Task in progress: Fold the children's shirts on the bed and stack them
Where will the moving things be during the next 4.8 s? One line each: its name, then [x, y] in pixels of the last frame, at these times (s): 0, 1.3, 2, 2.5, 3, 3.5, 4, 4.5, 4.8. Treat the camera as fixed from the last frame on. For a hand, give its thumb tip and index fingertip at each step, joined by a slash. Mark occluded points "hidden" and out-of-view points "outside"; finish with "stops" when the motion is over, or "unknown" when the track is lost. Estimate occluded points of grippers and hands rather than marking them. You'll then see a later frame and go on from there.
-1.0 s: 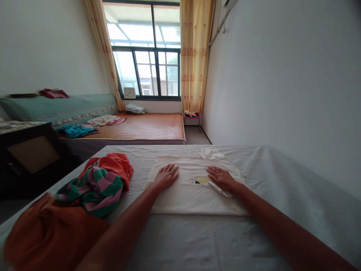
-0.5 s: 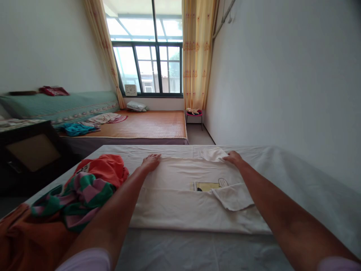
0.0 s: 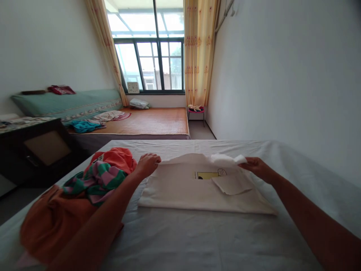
white children's T-shirt: [200, 184] [203, 189] [205, 191] [203, 190] [201, 191] [201, 191] [201, 191] [200, 191] [207, 192]
left hand: [157, 165]/[161, 164] [198, 187]/[205, 180] [220, 178]/[217, 182] [216, 183]/[219, 172] [216, 184]/[216, 175] [185, 175]/[179, 168] [153, 180]/[152, 172] [154, 180]/[151, 178] [165, 173]/[165, 168]
right hand: [239, 166]/[235, 164] [257, 208]/[244, 202] [252, 183]/[254, 189] [253, 178]/[250, 176] [247, 180]/[240, 170] [228, 189]/[223, 179] stops

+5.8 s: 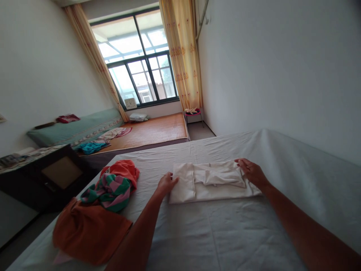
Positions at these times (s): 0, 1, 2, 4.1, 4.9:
white children's T-shirt: [212, 182] [210, 180] [231, 178] hidden [259, 177]
left hand: [178, 178]/[175, 177] [174, 176]/[175, 183] [224, 165]/[223, 156] [133, 177]/[136, 174] [136, 155]/[137, 156]
right hand: [239, 162]/[234, 162] [188, 177]/[190, 166] [248, 162]/[244, 161] unknown

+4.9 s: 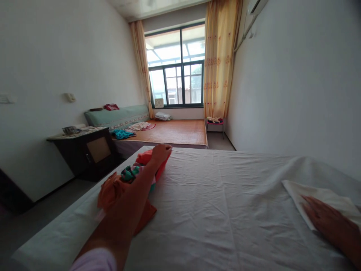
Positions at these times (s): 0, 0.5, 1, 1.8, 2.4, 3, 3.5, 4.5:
coral red printed T-shirt: [153, 160] [216, 186] [210, 187] [211, 185] [213, 181] [214, 174] [217, 198] [209, 212]
left hand: [172, 149]/[171, 150] [207, 186]/[210, 185] [191, 183]/[193, 179] [180, 192]/[180, 194] [169, 137]/[168, 133] [202, 200]/[207, 191] [183, 195]/[185, 198] [178, 169]/[178, 163]

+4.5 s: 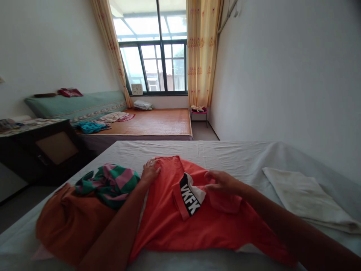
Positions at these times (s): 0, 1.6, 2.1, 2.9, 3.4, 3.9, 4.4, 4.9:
coral red printed T-shirt: [195, 211] [204, 189] [200, 194] [203, 171] [205, 183] [204, 183] [201, 188] [202, 189]
left hand: [159, 168]/[159, 160] [143, 211]/[147, 215] unknown
right hand: [208, 192]/[205, 181] [291, 233]/[285, 230] [276, 224]/[272, 224] [271, 196]/[260, 187] [278, 217]/[281, 221] [269, 211]/[269, 208] [273, 219]/[266, 219] [235, 179]/[234, 174]

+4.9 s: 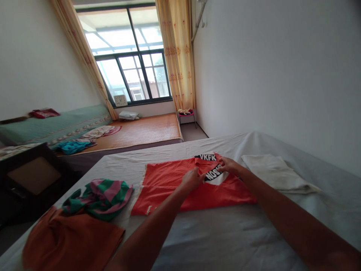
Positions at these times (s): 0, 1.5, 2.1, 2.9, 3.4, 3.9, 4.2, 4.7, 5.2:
coral red printed T-shirt: [191, 185] [191, 186] [192, 184] [191, 191] [192, 191] [192, 191] [192, 191] [191, 192] [188, 192]
left hand: [203, 175]/[199, 169] [154, 174]/[155, 172] [151, 164]/[154, 164] [143, 183]/[148, 183] [181, 184]/[184, 180] [164, 179]/[168, 176] [143, 179]/[145, 175] [139, 195]/[141, 186] [137, 193]/[141, 177]
right hand: [217, 170]/[216, 166] [214, 170]/[210, 169] [208, 143]/[207, 145] [221, 170]/[221, 174] unknown

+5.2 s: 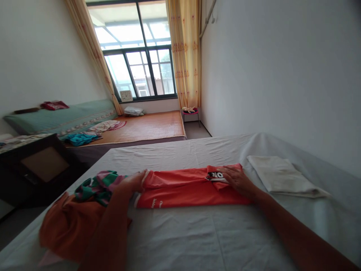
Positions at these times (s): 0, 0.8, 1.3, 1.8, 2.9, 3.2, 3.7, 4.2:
coral red printed T-shirt: [193, 188] [193, 188] [194, 187] [211, 186] [206, 185] [204, 185] [208, 184] [198, 184]
left hand: [144, 185]/[147, 170] [153, 178]/[147, 176] [155, 178]/[157, 174] [199, 178]/[194, 172] unknown
right hand: [224, 176]/[217, 171] [223, 182]/[218, 174] [225, 178]/[220, 173] [231, 174]/[226, 173] [237, 170]/[232, 168] [236, 171]/[231, 170] [236, 170]/[230, 168] [197, 188]/[194, 174]

